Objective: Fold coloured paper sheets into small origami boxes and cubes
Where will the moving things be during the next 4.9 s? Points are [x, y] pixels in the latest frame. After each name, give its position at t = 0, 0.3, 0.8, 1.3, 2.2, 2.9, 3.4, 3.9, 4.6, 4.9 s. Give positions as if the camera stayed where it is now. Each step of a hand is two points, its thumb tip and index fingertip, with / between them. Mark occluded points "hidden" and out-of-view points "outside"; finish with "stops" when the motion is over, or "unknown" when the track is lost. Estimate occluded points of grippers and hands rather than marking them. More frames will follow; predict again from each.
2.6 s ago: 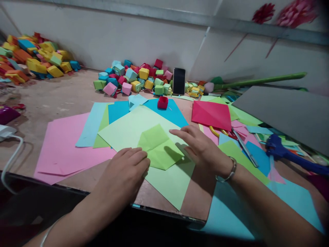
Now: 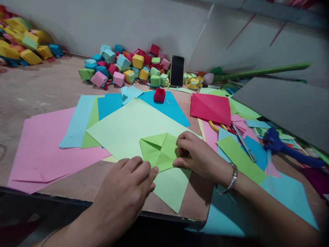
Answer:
left hand: [152, 180]/[158, 171] [166, 188]/[167, 167] [156, 189]/[157, 175] [146, 186]/[152, 173] [159, 183]/[163, 168] [153, 183]/[161, 174] [154, 185]/[157, 180] [154, 185]/[157, 183] [154, 180]/[161, 176] [154, 180]/[160, 175]
right hand: [173, 163]/[182, 157] [173, 163]/[181, 159] [167, 164]/[176, 156] [190, 157]/[172, 142] [190, 154]/[171, 153] [180, 162]/[181, 163] [165, 152]/[175, 153] [164, 154]/[175, 154] stops

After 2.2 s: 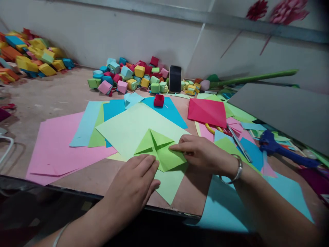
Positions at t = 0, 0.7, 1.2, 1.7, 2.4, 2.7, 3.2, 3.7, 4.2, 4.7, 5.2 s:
left hand: [157, 178]/[161, 165] [152, 178]/[159, 171] [153, 180]/[156, 177] [153, 180]/[156, 178] [153, 176]/[160, 172] [153, 175]/[159, 172] [157, 178]/[163, 173] [159, 179]/[165, 168] [160, 177]/[164, 170] [157, 180]/[164, 171] [159, 179]/[158, 175]
right hand: [186, 152]/[170, 152] [177, 159]/[178, 161] [164, 151]/[173, 152] [163, 153]/[174, 153] [163, 155]/[173, 151] [164, 155]/[174, 153] [164, 155]/[174, 153] [163, 155]/[174, 152] [177, 152]/[184, 148] [177, 152]/[182, 149] [172, 159]/[170, 160]

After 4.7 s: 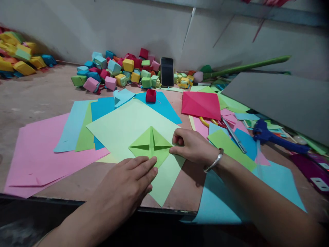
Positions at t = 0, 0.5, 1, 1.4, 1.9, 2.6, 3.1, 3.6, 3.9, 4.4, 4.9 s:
lime green origami paper: [151, 148] [152, 148] [149, 150] [148, 154] [150, 155] [151, 146] [156, 130] [154, 124] [156, 125] [156, 128] [155, 135]
left hand: [151, 180]/[158, 170] [153, 179]/[151, 175] [139, 167]/[145, 170] [134, 164]/[139, 170] [142, 156]/[140, 159] [148, 152]/[144, 150] [151, 131]/[148, 133] [148, 127]/[142, 130] [148, 130]/[141, 132] [150, 130]/[145, 133] [149, 133]/[151, 131]
right hand: [172, 149]/[176, 145] [165, 157]/[164, 157] [161, 164]/[162, 166] [156, 162]/[160, 166] [158, 156]/[163, 159] [160, 149]/[163, 152] [166, 134]/[169, 138] [169, 127]/[170, 133] [171, 126]/[171, 133] [167, 129]/[169, 129] [164, 136]/[161, 130]

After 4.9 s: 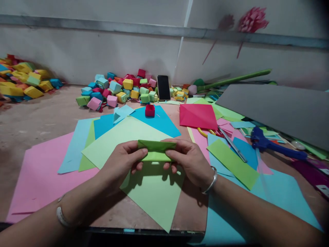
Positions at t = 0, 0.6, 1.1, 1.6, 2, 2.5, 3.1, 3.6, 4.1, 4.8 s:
lime green origami paper: [156, 150] [132, 143] [132, 143] [138, 150] [147, 143] [146, 139] [139, 145] [143, 154] [142, 149] [137, 151]
left hand: [150, 149]/[152, 147] [143, 148]/[149, 133] [140, 155]/[142, 152] [144, 161]/[144, 162] [146, 151]/[158, 151] [144, 146]/[150, 156] [140, 144]/[138, 148] [142, 148]/[144, 152] [141, 146]/[141, 149] [137, 142]/[139, 143]
right hand: [165, 152]/[161, 146] [151, 159]/[138, 153] [143, 138]/[135, 136] [144, 147]/[148, 151] [156, 130]/[161, 133] [152, 127]/[155, 133] [147, 135]/[150, 141] [152, 138]/[156, 147] [149, 135]/[155, 134] [143, 138]/[148, 143]

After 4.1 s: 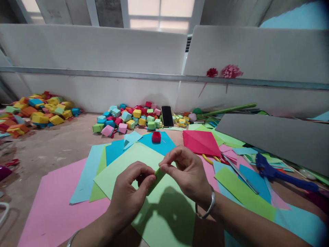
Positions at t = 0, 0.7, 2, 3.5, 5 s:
lime green origami paper: [156, 178] [151, 181] [152, 168] [155, 172] [159, 177]
left hand: [154, 176]/[154, 178] [151, 171]/[152, 172] [148, 168]/[146, 168] [154, 174]/[161, 176] [154, 179]/[162, 182]
right hand: [162, 165]/[168, 165] [156, 168]/[160, 172] [163, 164]/[163, 174] [159, 169]/[162, 169] [162, 165]/[161, 169]

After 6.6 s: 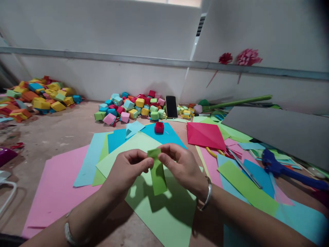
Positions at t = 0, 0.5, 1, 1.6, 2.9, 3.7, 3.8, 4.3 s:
lime green origami paper: [157, 170] [154, 176] [154, 157] [150, 173] [157, 160] [155, 165] stops
left hand: [155, 161]/[149, 165] [152, 155]/[147, 164] [149, 154]/[145, 157] [158, 168]/[159, 171] [161, 163]/[159, 165] [159, 160]/[158, 158] [156, 155]/[157, 155] [154, 161]/[153, 154]
right hand: [158, 155]/[159, 159] [151, 170]/[159, 177] [161, 158]/[163, 161] [158, 161]/[162, 170] [158, 162]/[156, 158] [156, 162]/[161, 165] [158, 160]/[161, 161] [155, 158]/[156, 152]

